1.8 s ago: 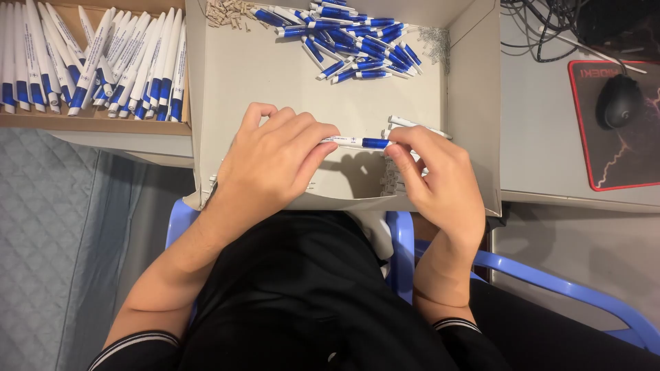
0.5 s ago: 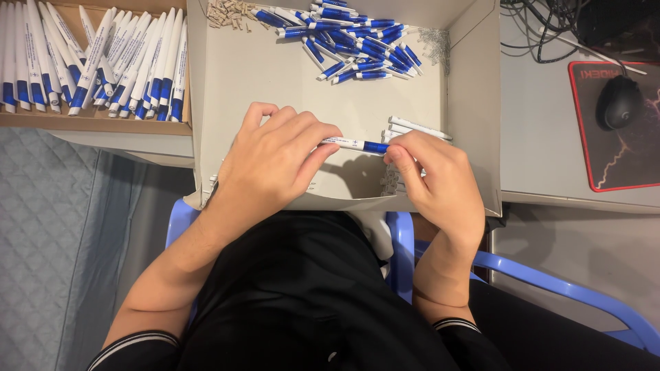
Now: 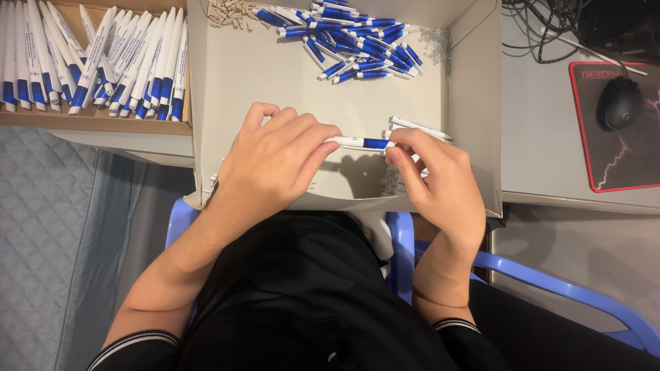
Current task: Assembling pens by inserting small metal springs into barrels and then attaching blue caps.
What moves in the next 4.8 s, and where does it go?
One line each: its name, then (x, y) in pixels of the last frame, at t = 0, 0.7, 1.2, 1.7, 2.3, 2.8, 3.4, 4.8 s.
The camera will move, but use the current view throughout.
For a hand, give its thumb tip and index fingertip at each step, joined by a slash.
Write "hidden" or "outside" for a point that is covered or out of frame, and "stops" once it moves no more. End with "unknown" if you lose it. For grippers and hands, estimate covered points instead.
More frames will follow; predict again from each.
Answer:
white pen with blue cap: (340, 141) (344, 143) (351, 137) (70, 52) (118, 45) (129, 47) (146, 58) (146, 58)
left hand: (334, 141)/(334, 137) (334, 145)/(338, 140) (332, 148)/(339, 134) (127, 52)/(120, 43) (158, 85)/(125, 7) (171, 102)/(151, 52) (166, 111)/(163, 68) (253, 166)/(252, 173)
right hand: (394, 148)/(391, 150) (398, 150)/(393, 169) (401, 148)/(394, 157) (439, 154)/(431, 169) (420, 156)/(416, 154) (421, 158)/(414, 154) stops

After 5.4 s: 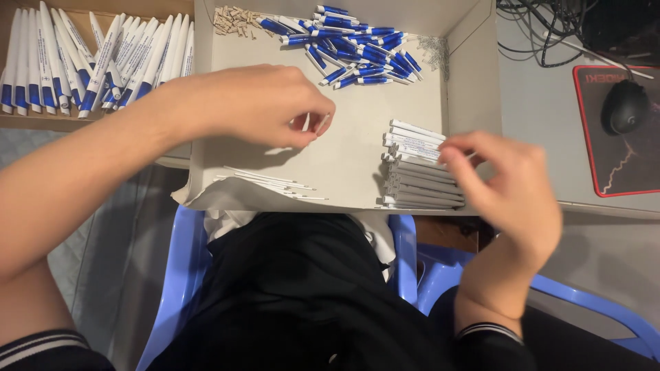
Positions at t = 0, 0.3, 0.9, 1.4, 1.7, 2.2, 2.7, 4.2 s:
thin white ink refill: (322, 123) (326, 129) (329, 132) (331, 133) (331, 133) (333, 134) (334, 132) (324, 140)
small metal spring: hidden hidden hidden hidden hidden (351, 110) (345, 128) hidden
left hand: (310, 133)/(303, 139) (308, 126)/(314, 138) (303, 124)/(306, 141) (309, 130)/(306, 140) (306, 128)/(305, 141) (309, 133)/(310, 139) (313, 135)/(314, 142) (292, 80)/(291, 84)
right hand: (448, 150)/(443, 153) (476, 58)/(469, 66) (440, 55)/(442, 67) (448, 38)/(446, 33) (458, 27)/(457, 27) (359, 113)/(356, 111) (354, 126)/(353, 128) (342, 141)/(337, 139)

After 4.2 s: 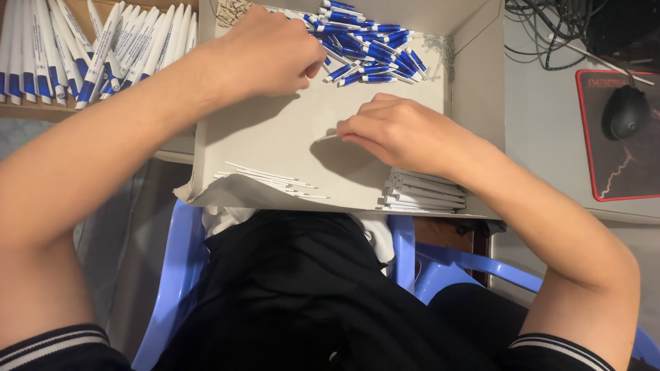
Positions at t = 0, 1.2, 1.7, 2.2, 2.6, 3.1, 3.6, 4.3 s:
thin white ink refill: (330, 136) (448, 127) (445, 122) (470, 117) (442, 96) (375, 105) hidden hidden
small metal spring: hidden (443, 125) (439, 120) (447, 111) (397, 104) hidden hidden hidden
white printed pen barrel: hidden hidden hidden (400, 66) (355, 117) (368, 114) (355, 120) (367, 107)
left hand: (297, 74)/(296, 78) (391, 102)/(396, 107) (394, 107)/(392, 117) (388, 66)/(403, 65) (352, 115)/(359, 113) (360, 114)/(360, 121) (364, 109)/(360, 112) (365, 113)/(365, 111)
right hand: (348, 138)/(343, 135) (448, 125)/(454, 133) (468, 123)/(430, 113) (468, 113)/(461, 107) (433, 83)/(404, 95) (400, 81)/(404, 108) (381, 83)/(390, 101) (412, 51)/(406, 53)

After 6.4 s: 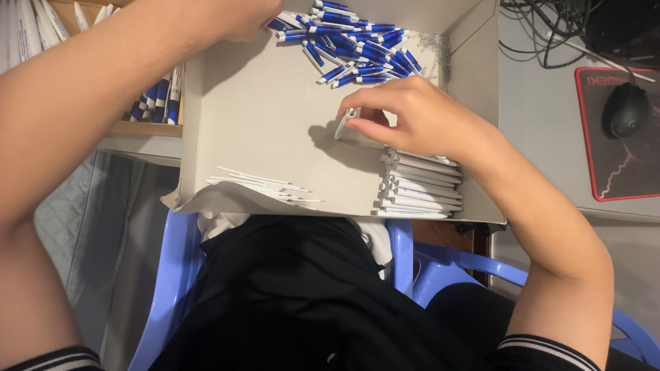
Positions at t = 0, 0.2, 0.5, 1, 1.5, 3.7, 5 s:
white printed pen barrel: (344, 123) (344, 123) (344, 125) (343, 125) (342, 126) (358, 104) (394, 123)
small beige plunger piece: hidden hidden hidden hidden (349, 114) (352, 82) hidden
blue and white pen cap: hidden hidden hidden hidden hidden (304, 28) (340, 122)
right hand: (350, 120)/(336, 116) (351, 125)/(342, 119) (353, 125)/(340, 117) (353, 126)/(346, 123) (355, 124)/(348, 127) (360, 101)/(379, 111) (364, 131)/(373, 123)

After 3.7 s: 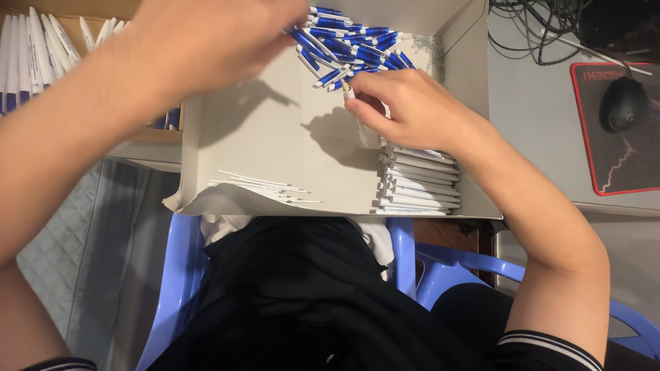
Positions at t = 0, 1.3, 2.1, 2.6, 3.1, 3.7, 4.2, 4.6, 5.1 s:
white printed pen barrel: (353, 105) (386, 122) (373, 150) (353, 149) (351, 148) (355, 150) (358, 166) (361, 167) (357, 149)
blue and white pen cap: (297, 34) (333, 123) hidden hidden hidden hidden hidden hidden hidden
left hand: (284, 32)/(265, 34) (308, 130)/(321, 111) (320, 162)/(327, 149) (320, 166)/(319, 143) (317, 160)/(316, 145) (309, 152)/(315, 151) (321, 177)/(308, 172) (323, 176)/(309, 175) (325, 158)/(322, 143)
right hand: (354, 102)/(374, 111) (357, 130)/(366, 123) (389, 170)/(390, 147) (395, 153)/(389, 147) (400, 148)/(389, 145) (391, 154)/(392, 148) (395, 171)/(389, 168) (400, 173)/(392, 165) (401, 154)/(394, 148)

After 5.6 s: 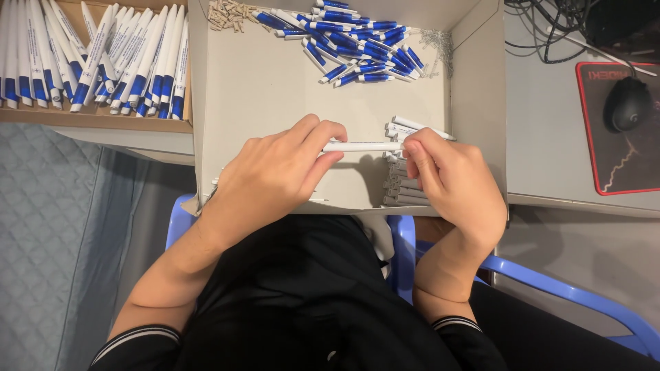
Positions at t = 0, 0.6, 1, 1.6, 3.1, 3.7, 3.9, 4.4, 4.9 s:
left hand: (337, 155)/(334, 141) (334, 149)/(328, 143) (339, 156)/(331, 140) (335, 151)/(327, 150) (339, 159)/(331, 142) (334, 150)/(327, 151) (344, 161)/(330, 145) (338, 154)/(328, 159) (320, 164)/(323, 147)
right hand: (417, 143)/(413, 167) (412, 145)/(411, 142) (414, 146)/(410, 156) (408, 149)/(410, 141) (415, 147)/(414, 161) (412, 150)/(411, 148) (413, 149)/(410, 155) (403, 156)/(400, 148) (405, 152)/(407, 149)

